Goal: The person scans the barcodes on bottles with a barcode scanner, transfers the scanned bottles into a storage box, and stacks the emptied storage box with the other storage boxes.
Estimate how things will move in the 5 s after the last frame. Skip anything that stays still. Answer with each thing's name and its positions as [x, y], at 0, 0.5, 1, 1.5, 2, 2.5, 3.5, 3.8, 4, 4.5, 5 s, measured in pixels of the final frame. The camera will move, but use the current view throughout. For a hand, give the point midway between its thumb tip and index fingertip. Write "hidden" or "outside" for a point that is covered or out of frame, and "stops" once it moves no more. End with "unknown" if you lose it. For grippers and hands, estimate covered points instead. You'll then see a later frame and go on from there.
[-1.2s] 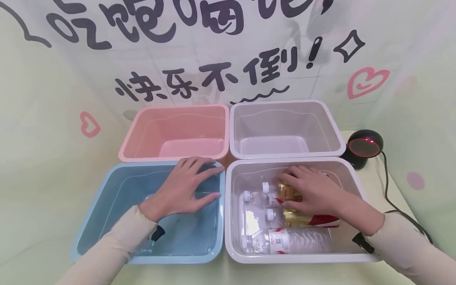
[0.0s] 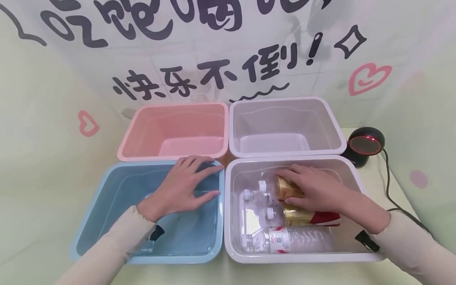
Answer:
tea bottle with red and gold label: [296, 188] [300, 175] [315, 160] [348, 156] [370, 154] [381, 153] [374, 155] [378, 156] [378, 156] [380, 156] [375, 155]
right hand: [274, 187] [281, 177] [298, 162] [333, 152] [361, 142] [378, 144] [371, 147] [374, 147] [375, 146] [381, 146] [372, 148]

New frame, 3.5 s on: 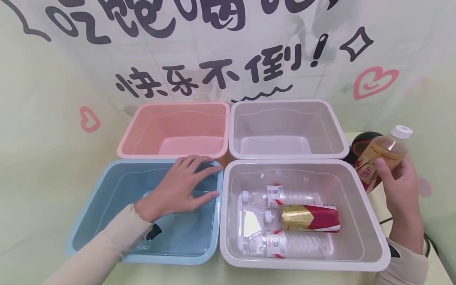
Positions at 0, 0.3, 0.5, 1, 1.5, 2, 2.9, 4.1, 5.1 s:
tea bottle with red and gold label: [378, 161] [381, 162] [381, 162] [383, 162] [379, 161] [376, 161] [380, 161] [376, 160] [359, 127]
right hand: [375, 152] [378, 153] [379, 151] [385, 152] [376, 153] [373, 153] [379, 152] [372, 154] [354, 114]

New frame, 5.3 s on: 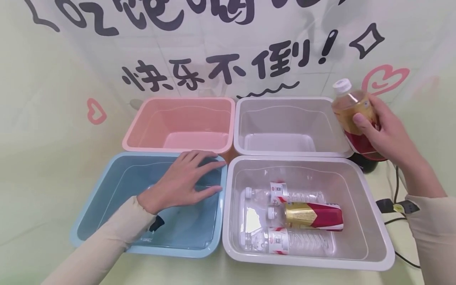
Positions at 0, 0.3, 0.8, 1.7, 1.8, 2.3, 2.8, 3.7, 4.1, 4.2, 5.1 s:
tea bottle with red and gold label: [358, 120] [338, 111] [311, 108] [282, 147] stops
right hand: [349, 106] [327, 101] [297, 105] [286, 113] [287, 114] [289, 127] [284, 141] [275, 183] [269, 198] [270, 201] [276, 216]

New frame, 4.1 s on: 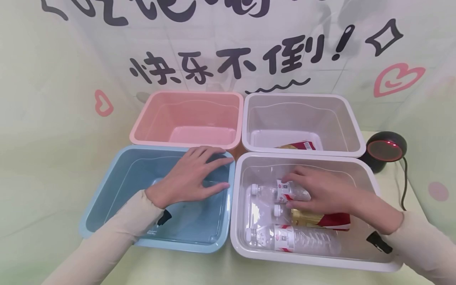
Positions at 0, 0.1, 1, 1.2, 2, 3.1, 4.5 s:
tea bottle with red and gold label: [315, 215] [315, 215] [313, 214] [313, 214] [301, 204] [316, 168] [396, 157]
right hand: [278, 196] [278, 199] [283, 214] [284, 213] [276, 200] [294, 167] [387, 138]

